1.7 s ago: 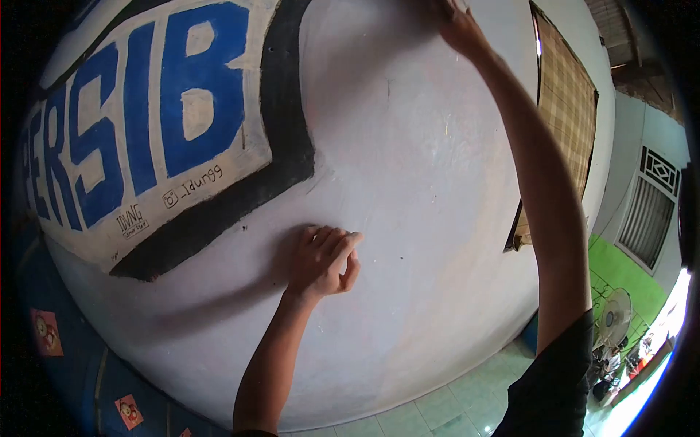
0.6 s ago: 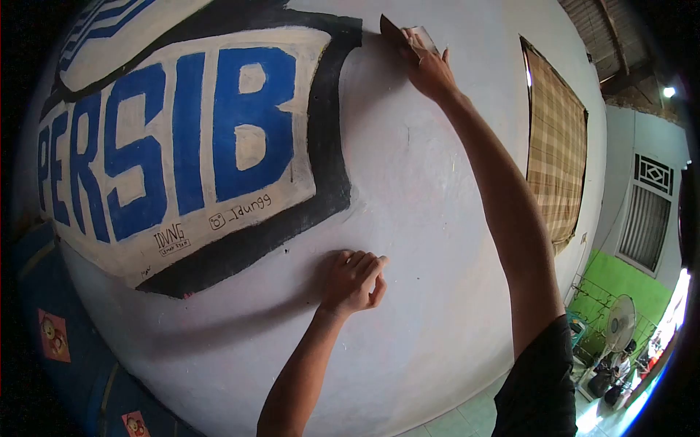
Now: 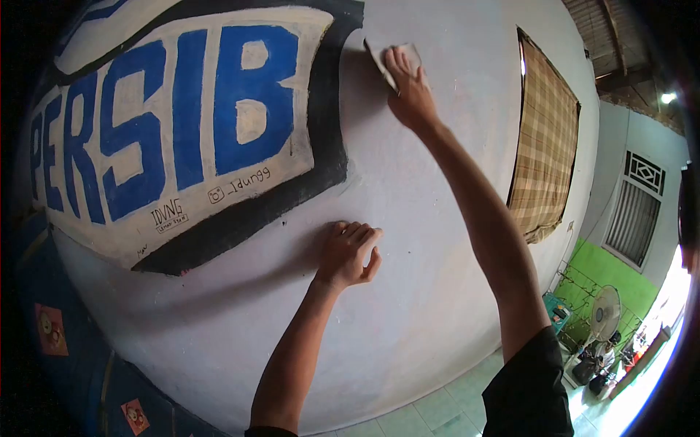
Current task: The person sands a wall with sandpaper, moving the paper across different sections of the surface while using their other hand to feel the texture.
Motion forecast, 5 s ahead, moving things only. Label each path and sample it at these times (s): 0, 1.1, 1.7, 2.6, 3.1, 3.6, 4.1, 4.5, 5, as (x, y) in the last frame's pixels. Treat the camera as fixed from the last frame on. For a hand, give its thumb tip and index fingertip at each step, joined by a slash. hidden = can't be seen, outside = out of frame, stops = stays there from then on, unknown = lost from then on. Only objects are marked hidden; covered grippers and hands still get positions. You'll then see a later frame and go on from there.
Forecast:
sheet of sandpaper: (395, 61) (358, 141) (381, 242) (431, 311) (450, 307) (458, 315) (473, 292) (489, 291) (512, 263)
left hand: (372, 245)/(378, 233) (288, 313)/(266, 286) (295, 311)/(263, 285) (377, 335)/(349, 321) (369, 322)/(342, 324) (373, 317)/(346, 317) (432, 320)/(417, 308) (476, 299)/(465, 286) (478, 288)/(463, 284)
right hand: (392, 85)/(390, 48) (350, 171)/(338, 122) (360, 263)/(369, 232) (421, 315)/(426, 300) (438, 314)/(446, 299) (450, 311)/(459, 302) (466, 298)/(470, 286) (485, 296)/(485, 283) (506, 270)/(511, 257)

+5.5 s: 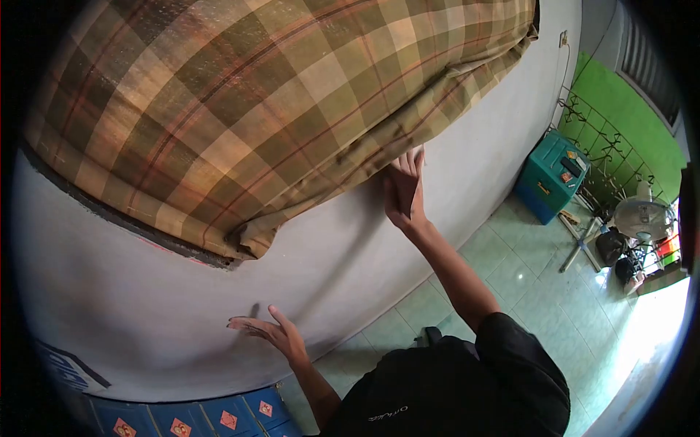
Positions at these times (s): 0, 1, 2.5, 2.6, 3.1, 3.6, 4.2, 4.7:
sheet of sandpaper: (406, 178) (363, 247) (202, 306) (227, 315) (232, 325) (226, 333) (203, 320) (113, 299)
right hand: (388, 177)/(387, 144) (350, 259)/(343, 238) (218, 325)/(186, 315) (237, 330)/(210, 319) (239, 331)/(215, 323) (232, 334)/(206, 327) (204, 320)/(182, 304) (120, 304)/(97, 282)

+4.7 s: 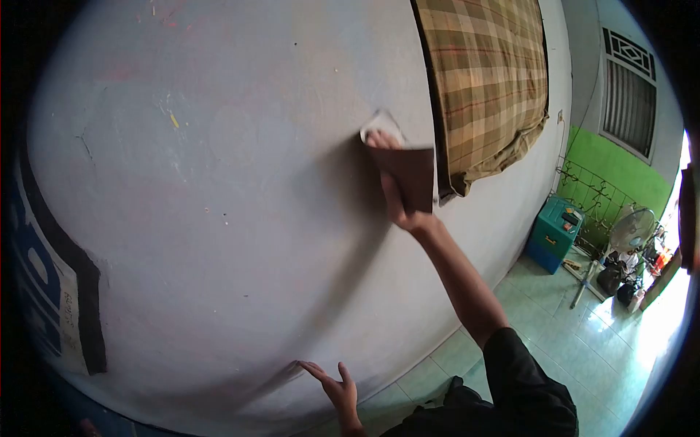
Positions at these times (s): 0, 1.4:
sheet of sandpaper: (397, 160) (449, 282)
left hand: (340, 364)/(299, 360) (352, 355)/(334, 346)
right hand: (389, 173)/(375, 140) (444, 273)/(439, 274)

